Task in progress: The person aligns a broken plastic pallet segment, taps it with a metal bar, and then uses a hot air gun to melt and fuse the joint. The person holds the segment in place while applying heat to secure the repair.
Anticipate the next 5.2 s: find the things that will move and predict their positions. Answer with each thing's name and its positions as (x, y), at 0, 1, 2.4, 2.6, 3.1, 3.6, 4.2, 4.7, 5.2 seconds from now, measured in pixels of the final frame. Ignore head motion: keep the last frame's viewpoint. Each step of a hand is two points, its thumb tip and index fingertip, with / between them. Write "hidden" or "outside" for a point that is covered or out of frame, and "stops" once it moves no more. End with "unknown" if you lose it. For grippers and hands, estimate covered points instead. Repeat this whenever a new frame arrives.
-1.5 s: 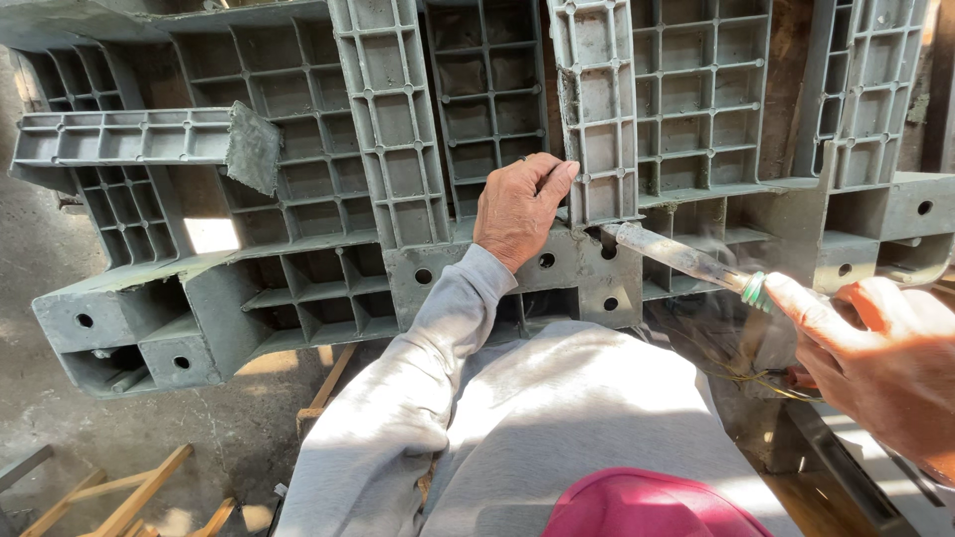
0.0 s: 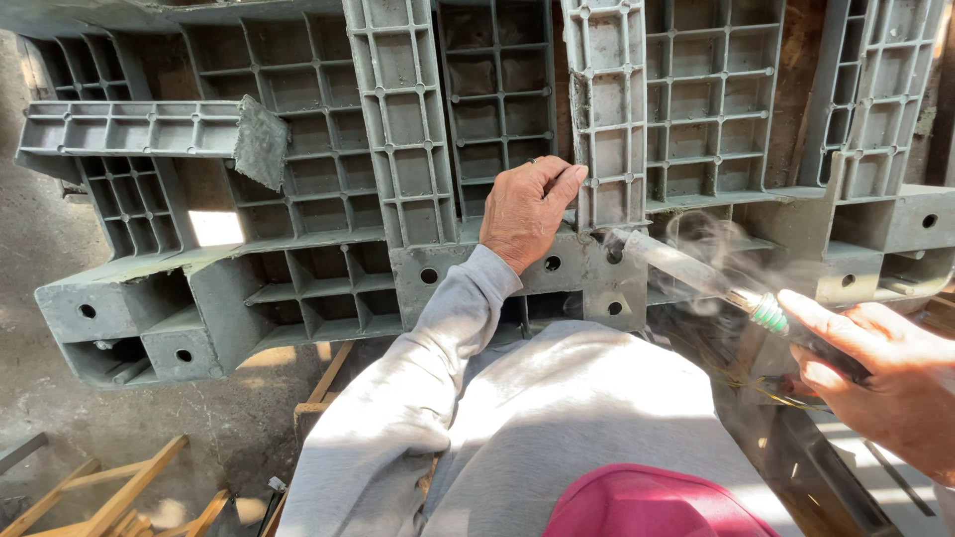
green and black handled heating tool with metal barrel: (764, 310) (767, 306) (761, 302) (763, 304) (767, 298) (768, 302) (767, 295) (760, 297) (798, 316)
left hand: (584, 171)/(573, 181) (582, 172)/(574, 180) (581, 172)/(573, 182) (582, 171)/(574, 179) (581, 171)/(573, 181) (581, 171)/(573, 179) (581, 170)/(573, 180) (581, 169)/(575, 177) (562, 153)/(561, 160)
right hand: (806, 365)/(792, 302) (814, 376)/(797, 324) (814, 376)/(797, 302) (838, 382)/(809, 335) (857, 372)/(813, 323) (846, 366)/(815, 310) (842, 353)/(803, 292) (840, 369)/(794, 294) (828, 370)/(811, 308)

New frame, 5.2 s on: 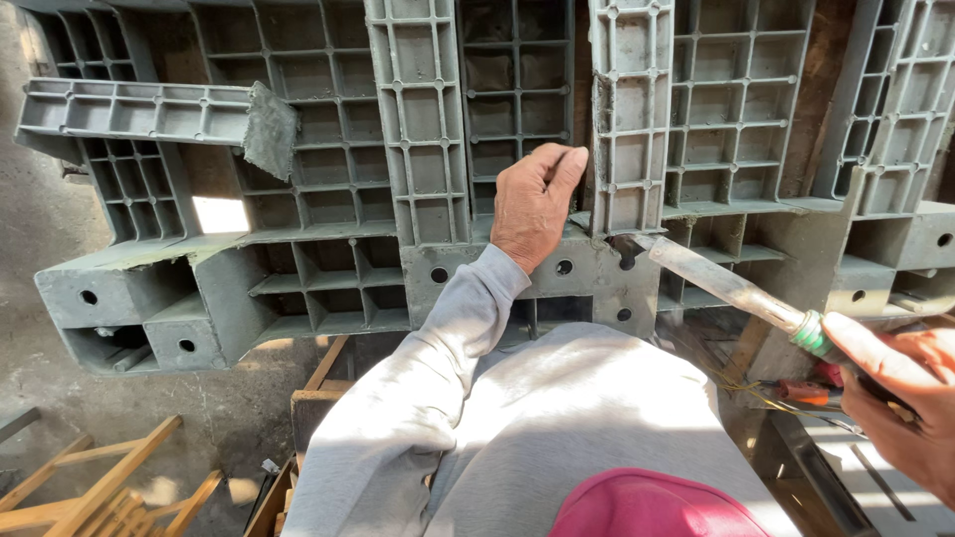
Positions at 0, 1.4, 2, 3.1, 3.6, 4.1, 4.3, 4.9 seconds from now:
green and black handled heating tool with metal barrel: (806, 330) (800, 341) (760, 304) (675, 431) (707, 385) (723, 346) stops
left hand: (582, 155)/(579, 162) (519, 169)/(516, 155) (818, 355)/(785, 310) (692, 465)/(700, 486) (718, 418)/(730, 443) (713, 381)/(779, 425) (716, 372)/(784, 415) (703, 380)/(776, 423)
right hand: (833, 385)/(821, 322) (812, 416)/(836, 342) (762, 389)/(791, 318) (842, 178)/(831, 170) (836, 180)/(826, 173) stops

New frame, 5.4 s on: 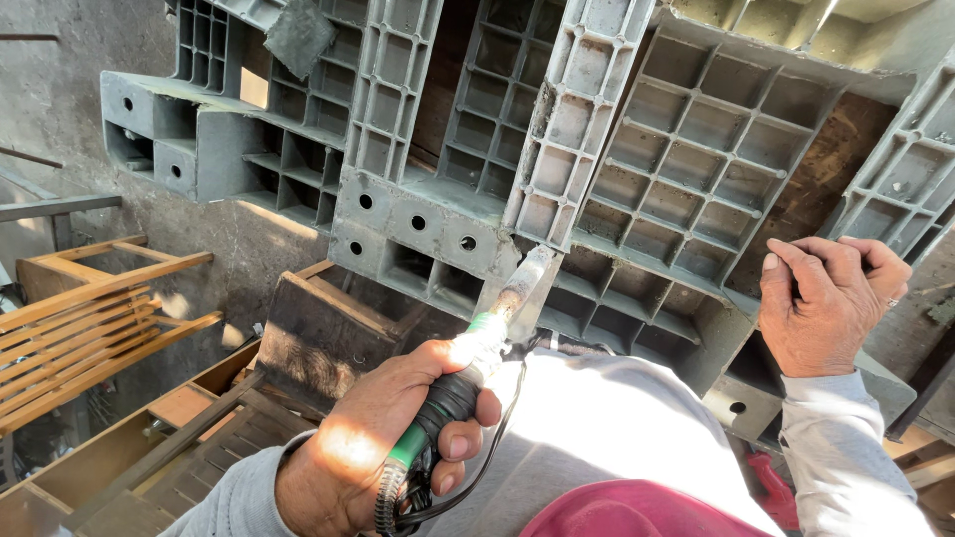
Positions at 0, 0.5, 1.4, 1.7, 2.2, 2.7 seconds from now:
green and black handled heating tool with metal barrel: (489, 327) (502, 327) (506, 350) (503, 350) (494, 342) (504, 348)
left hand: (459, 348)/(480, 400) (473, 355)/(503, 411) (470, 370)/(499, 386) (472, 370)/(502, 386) (472, 357)/(496, 410) (470, 374)/(506, 401)

